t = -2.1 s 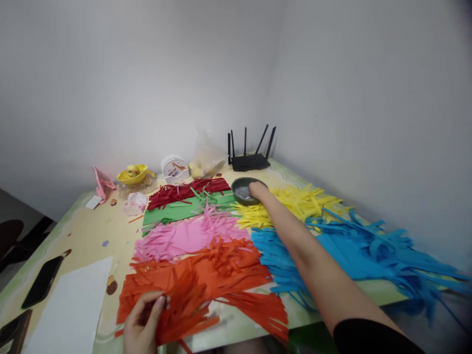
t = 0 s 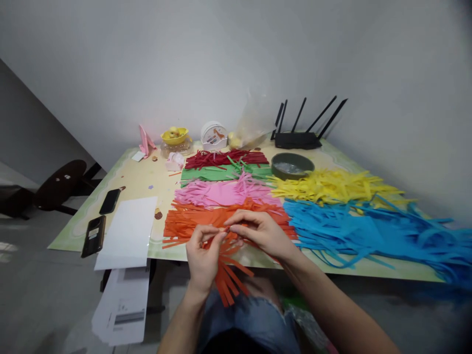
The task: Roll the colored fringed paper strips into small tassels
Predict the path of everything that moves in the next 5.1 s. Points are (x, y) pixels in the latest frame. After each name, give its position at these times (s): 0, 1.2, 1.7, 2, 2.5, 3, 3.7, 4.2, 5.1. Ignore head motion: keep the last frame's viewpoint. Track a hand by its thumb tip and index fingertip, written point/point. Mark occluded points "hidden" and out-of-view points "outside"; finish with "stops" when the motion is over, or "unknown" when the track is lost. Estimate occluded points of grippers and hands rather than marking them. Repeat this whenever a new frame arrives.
orange fringed paper tassel: (227, 265) (134, 181) (154, 177) stops
blue fringed paper strip: hidden hidden (368, 220) (368, 220) (378, 220) (379, 223) (337, 200) (250, 152) (228, 192)
left hand: (223, 232)/(219, 233) (153, 169)/(152, 168) (235, 161)/(236, 159) (394, 229)/(401, 226) (400, 233)/(391, 229) (395, 231)/(397, 231) (353, 177)/(345, 180) (241, 146)/(238, 152) (223, 207)/(227, 194)
right hand: (228, 230)/(224, 228) (285, 225)/(280, 222) (417, 241)/(395, 230) unknown

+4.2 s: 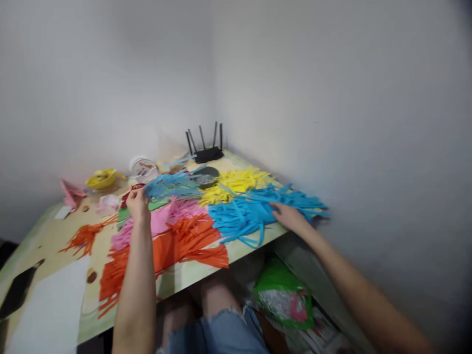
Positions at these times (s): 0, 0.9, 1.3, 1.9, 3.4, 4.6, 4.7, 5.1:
blue fringed paper strip: (168, 185) (152, 229) (154, 243) (148, 253) (147, 253) (146, 258) (147, 259) (152, 260)
left hand: (149, 186)/(148, 192) (133, 252)/(134, 238) (114, 261)/(121, 257) (88, 289)/(99, 284) (99, 278)/(107, 274) (94, 299)/(85, 301) (102, 297)/(95, 277) (110, 289)/(112, 295)
right hand: (273, 210)/(267, 204) (141, 243)/(142, 243) (141, 244)/(145, 240) (157, 249)/(141, 259) (137, 259)/(139, 258) (139, 264)/(133, 251) (141, 263)/(134, 250) (143, 266)/(141, 263)

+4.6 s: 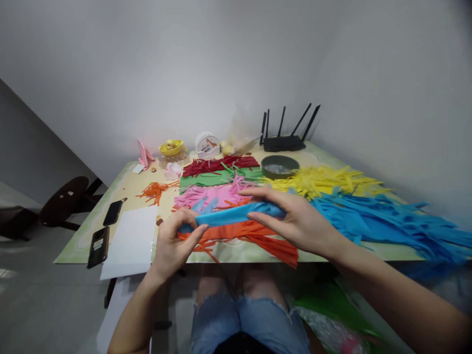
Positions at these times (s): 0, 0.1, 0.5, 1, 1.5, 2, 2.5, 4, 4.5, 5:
blue fringed paper strip: (225, 215) (225, 217) (228, 220) (224, 220) (223, 220) (222, 222) (222, 227) (226, 191) (214, 195) (214, 196)
left hand: (204, 227)/(198, 226) (208, 229)/(202, 211) (213, 225)/(210, 231) (201, 224)/(206, 223) (201, 228)/(204, 223) (204, 226)/(204, 224) (201, 231)/(205, 235) (221, 182)/(222, 182) (205, 178)/(204, 181) (207, 182)/(208, 186)
right hand: (250, 213)/(240, 201) (250, 213)/(239, 200) (250, 217)/(244, 214) (252, 217)/(241, 218) (246, 216)/(238, 211) (246, 218)/(238, 217) (249, 224)/(240, 230) (222, 182)/(220, 183) (268, 160)/(271, 157) (271, 162)/(274, 160)

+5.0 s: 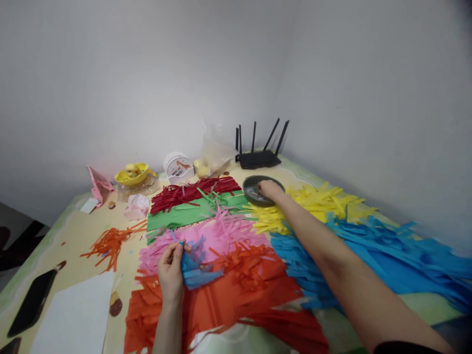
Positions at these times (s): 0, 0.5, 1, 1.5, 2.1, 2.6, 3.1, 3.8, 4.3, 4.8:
orange fringed paper tassel: (112, 242) (112, 242) (112, 242) (112, 242) (112, 242) (112, 242) (112, 242) (112, 242) (110, 247) (86, 299)
blue fringed paper strip: (195, 267) (199, 287) outside outside outside outside outside (62, 336) outside (60, 316)
left hand: (181, 244)/(183, 246) (198, 264)/(200, 264) (193, 329)/(197, 331) outside outside outside outside (27, 345)/(39, 328) outside (52, 309)/(56, 303)
right hand: (254, 189)/(256, 185) (212, 259)/(211, 257) (199, 346)/(202, 324) outside outside outside (172, 349)/(176, 349) (130, 234)/(132, 231) (114, 241)/(115, 234) (58, 288)/(55, 291)

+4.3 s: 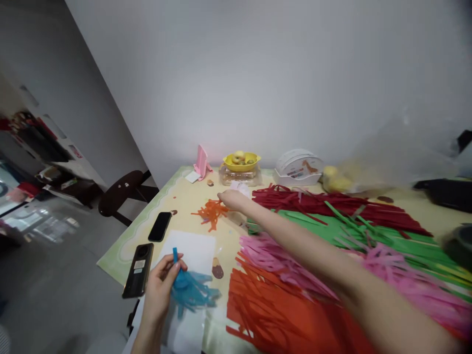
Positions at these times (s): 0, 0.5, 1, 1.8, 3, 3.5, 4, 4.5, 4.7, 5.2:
orange fringed paper tassel: (212, 210) (208, 242) (202, 273) (197, 237) (211, 199) stops
blue fringed paper strip: (188, 286) (196, 242) (185, 268) (179, 244) (201, 214) stops
dark smartphone with white sticker: (139, 269) (139, 269) (139, 269) (139, 269) (139, 262) (149, 269) (134, 247) (137, 255) (139, 258) (139, 258)
left hand: (179, 262)/(179, 257) (199, 235)/(199, 232) (183, 252)/(184, 247) (139, 273)/(130, 265) (143, 271)/(132, 262) (141, 279)/(147, 262) (147, 255)/(136, 249) unknown
right hand: (221, 207)/(221, 201) (200, 222)/(197, 223) (192, 235)/(188, 239) (177, 216)/(178, 215) (233, 214)/(231, 211) (272, 246)/(261, 243) (333, 211)/(333, 205) (326, 208)/(325, 203) stops

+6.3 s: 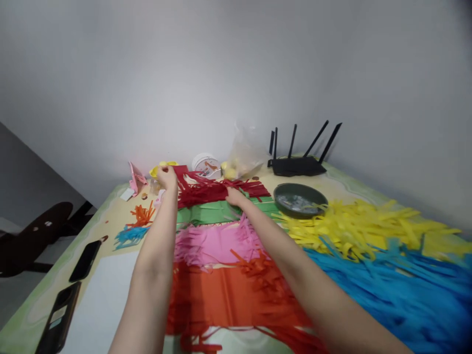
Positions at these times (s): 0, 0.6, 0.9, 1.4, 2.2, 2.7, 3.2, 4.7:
dark red fringed paper strip: (192, 185) (161, 245) (193, 306) (199, 276) (223, 285) (224, 301) (216, 305) (221, 322)
left hand: (168, 162)/(168, 164) (167, 254)/(168, 258) (181, 299)/(182, 306) (179, 277)/(180, 276) (194, 296)/(206, 278) (199, 306)/(206, 302) (202, 297)/(198, 308) (191, 321)/(198, 334)
right hand: (222, 196)/(223, 191) (181, 270)/(182, 242) (200, 291)/(193, 267) (223, 275)/(213, 271) (255, 278)/(230, 269) (245, 309)/(227, 271) (225, 298)/(233, 302) (252, 317)/(242, 328)

